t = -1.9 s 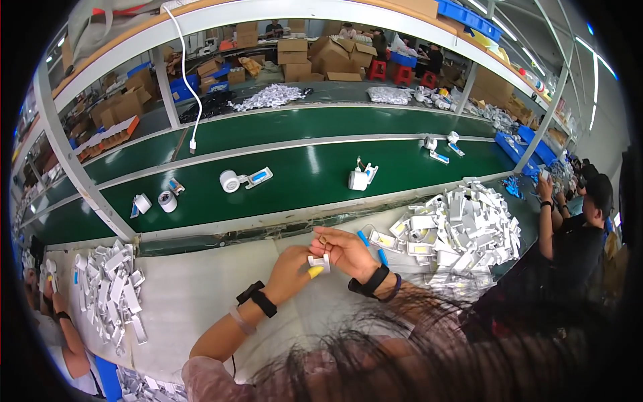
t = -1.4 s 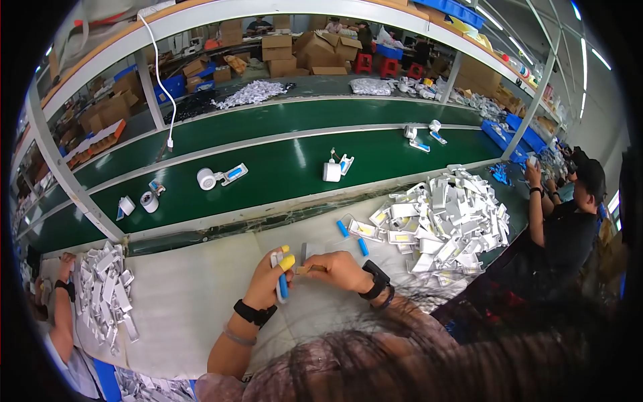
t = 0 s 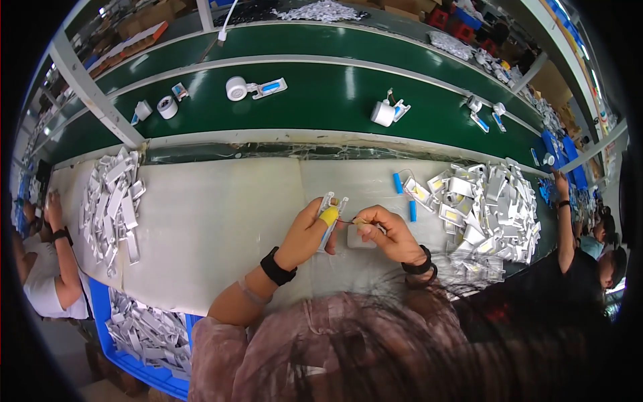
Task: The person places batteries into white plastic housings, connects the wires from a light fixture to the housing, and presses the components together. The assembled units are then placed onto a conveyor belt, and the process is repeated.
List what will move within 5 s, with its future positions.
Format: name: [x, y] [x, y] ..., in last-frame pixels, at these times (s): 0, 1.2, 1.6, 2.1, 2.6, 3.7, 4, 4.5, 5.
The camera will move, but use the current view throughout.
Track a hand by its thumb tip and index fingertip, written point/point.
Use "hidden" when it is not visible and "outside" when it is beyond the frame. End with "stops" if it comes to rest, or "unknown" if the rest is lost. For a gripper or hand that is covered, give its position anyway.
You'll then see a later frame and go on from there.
white light fixture with battery housing: [344, 227] [329, 222] [333, 226] [335, 223] [337, 225] [260, 140] [227, 96] stops
white light fixture with battery housing: [387, 113] [387, 113] [387, 113] [387, 113] [387, 113] [353, 107] [347, 107] [331, 158] [341, 233]
left hand: [331, 212]/[336, 203] [339, 227]/[346, 210] [339, 232]/[350, 217] [337, 238]/[352, 218] [349, 236]/[352, 212] [312, 191]/[305, 171] [323, 203]/[320, 183] [307, 190]/[295, 165] [326, 207]/[326, 187]
right hand: [363, 230]/[355, 222] [360, 229]/[366, 221] [358, 230]/[360, 225] [357, 232]/[358, 227] [359, 232]/[360, 228] [320, 111]/[324, 105] [336, 86]/[348, 86] [331, 137]/[326, 128] [360, 221]/[348, 209]

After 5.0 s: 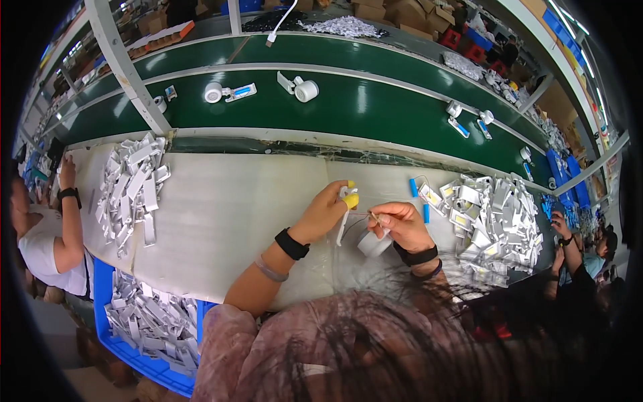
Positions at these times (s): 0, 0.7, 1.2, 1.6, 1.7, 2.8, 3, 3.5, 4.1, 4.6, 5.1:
white light fixture with battery housing: [362, 229] [370, 222] [365, 205] [358, 200] [359, 201] [366, 202] [368, 202] [369, 203] [360, 147] [349, 90] [349, 90]
white light fixture with battery housing: [455, 117] [455, 117] [455, 117] [455, 117] [455, 117] [455, 117] [455, 117] [455, 117] [455, 117] [417, 97] [379, 137]
left hand: [352, 202]/[352, 185] [352, 198]/[355, 186] [358, 207]/[364, 202] [355, 202]/[360, 197] [356, 204]/[362, 201] [364, 222]/[368, 204] [370, 224]/[369, 203] [366, 223]/[365, 205] [332, 191]/[328, 170] [344, 214]/[348, 193] [349, 203]/[334, 170]
right hand: [385, 214]/[373, 204] [373, 219]/[370, 210] [372, 226]/[376, 223] [378, 211]/[382, 205] [378, 213]/[381, 207] [375, 219]/[376, 214] [374, 220]/[376, 214] [372, 221]/[374, 215] [371, 140]/[372, 136] [418, 106]/[417, 102] [396, 150]/[391, 142]

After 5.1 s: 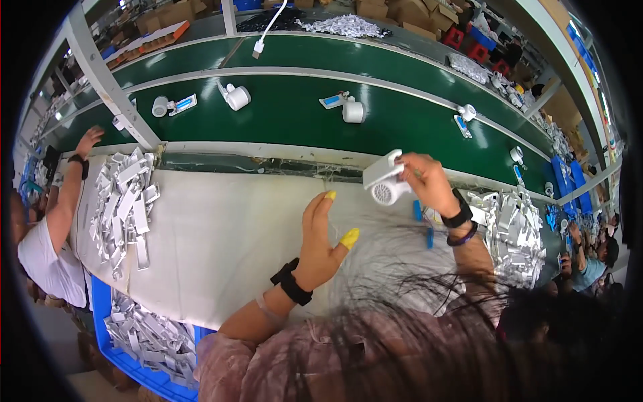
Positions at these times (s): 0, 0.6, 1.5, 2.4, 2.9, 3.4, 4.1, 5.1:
white light fixture with battery housing: [386, 180] [382, 278] [388, 262] [385, 261] [380, 258] [378, 258] [378, 256] [347, 137]
white light fixture with battery housing: [465, 118] [465, 118] [465, 118] [465, 118] [465, 118] [465, 118] [465, 118] [429, 101]
left hand: [348, 233]/[332, 198] [371, 261]/[360, 213] [359, 243]/[365, 234] [362, 259]/[369, 246] [358, 257]/[370, 244] [358, 258]/[369, 245] [365, 257]/[371, 239] [349, 266]/[360, 235]
right hand: [401, 171]/[396, 162] [381, 242]/[386, 239] [379, 250]/[382, 245] [377, 255]/[380, 253] [376, 255]/[377, 254] [375, 253]/[377, 251] [374, 255]/[376, 253] [413, 114]/[418, 103]

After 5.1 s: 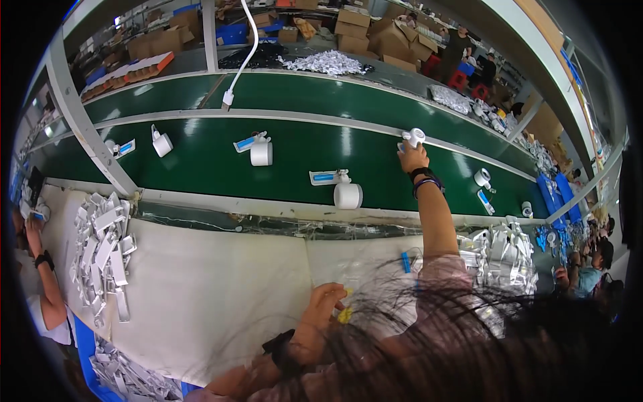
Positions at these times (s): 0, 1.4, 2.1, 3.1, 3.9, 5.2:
white light fixture with battery housing: [413, 140] [325, 341] [356, 365] [346, 336] [362, 325] [362, 325]
left hand: [337, 322]/[347, 293] [361, 326]/[363, 298] [363, 342]/[359, 301] [344, 297]/[352, 290] [351, 317]/[356, 305] [358, 321]/[360, 298]
right hand: [396, 154]/[401, 142] [364, 302]/[343, 297] [337, 331]/[333, 328] [369, 308]/[372, 306] [365, 314]/[367, 313] [368, 313]/[370, 312]

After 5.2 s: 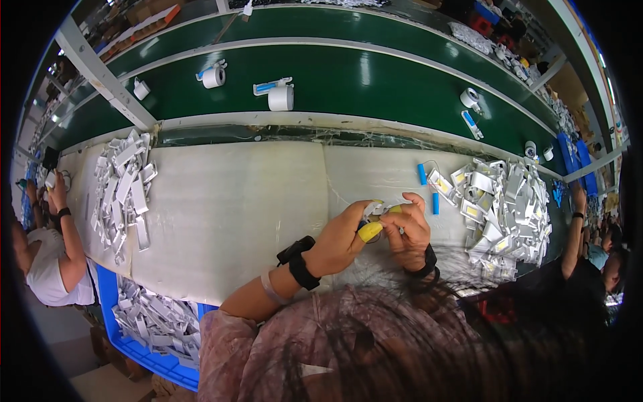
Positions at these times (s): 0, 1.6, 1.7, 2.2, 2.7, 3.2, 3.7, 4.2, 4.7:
white light fixture with battery housing: [374, 216] [375, 219] [375, 219] [374, 146] [295, 84] stops
white light fixture with battery housing: [470, 108] [470, 108] [470, 108] [470, 108] [450, 98] [441, 113] [388, 235] [387, 241] [371, 216]
left hand: [372, 227]/[374, 204] [370, 229]/[374, 219] [370, 228]/[372, 217] [344, 196]/[336, 166] [340, 218]/[347, 205] [341, 214]/[349, 196] [361, 219]/[352, 178] [348, 218]/[347, 198] [352, 207]/[356, 198]
right hand: [382, 221]/[384, 218] [379, 227]/[382, 225] [378, 226]/[381, 226] [384, 129]/[387, 125] [445, 105]/[445, 103] [435, 108]/[435, 105] [367, 219]/[372, 212] [375, 242]/[368, 238] [384, 214]/[390, 209]

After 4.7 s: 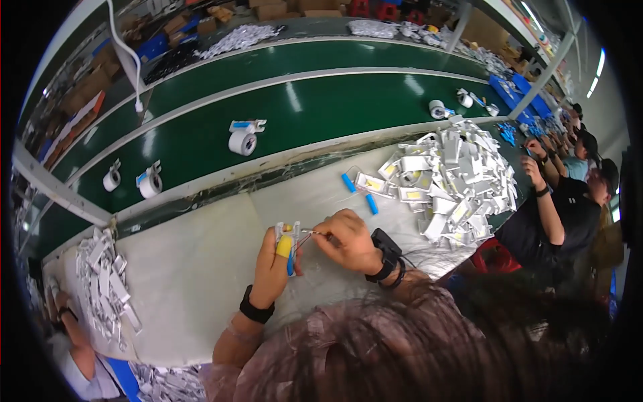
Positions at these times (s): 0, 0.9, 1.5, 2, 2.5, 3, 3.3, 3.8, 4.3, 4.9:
white light fixture with battery housing: [291, 246] [305, 240] [310, 243] [310, 246] [292, 165] [269, 108] stops
white light fixture with battery housing: [439, 110] [439, 110] [439, 110] [439, 110] [439, 110] [407, 107] [379, 109] [312, 263] [322, 285] [307, 259]
left hand: [286, 241]/[289, 231] [305, 255]/[306, 242] [312, 256]/[309, 238] [306, 254]/[306, 241] [265, 233]/[259, 210] [282, 258]/[278, 237] [285, 257]/[283, 237] [287, 249]/[273, 221] [287, 253]/[290, 232] [315, 254]/[290, 220]
right hand: [317, 237]/[317, 231] [317, 247]/[316, 244] [315, 248]/[318, 243] [314, 251]/[315, 247] [298, 149]/[300, 145] [398, 108]/[416, 103] [367, 120]/[369, 108] [340, 261]/[323, 243] [322, 276]/[311, 266] [324, 243]/[319, 239]

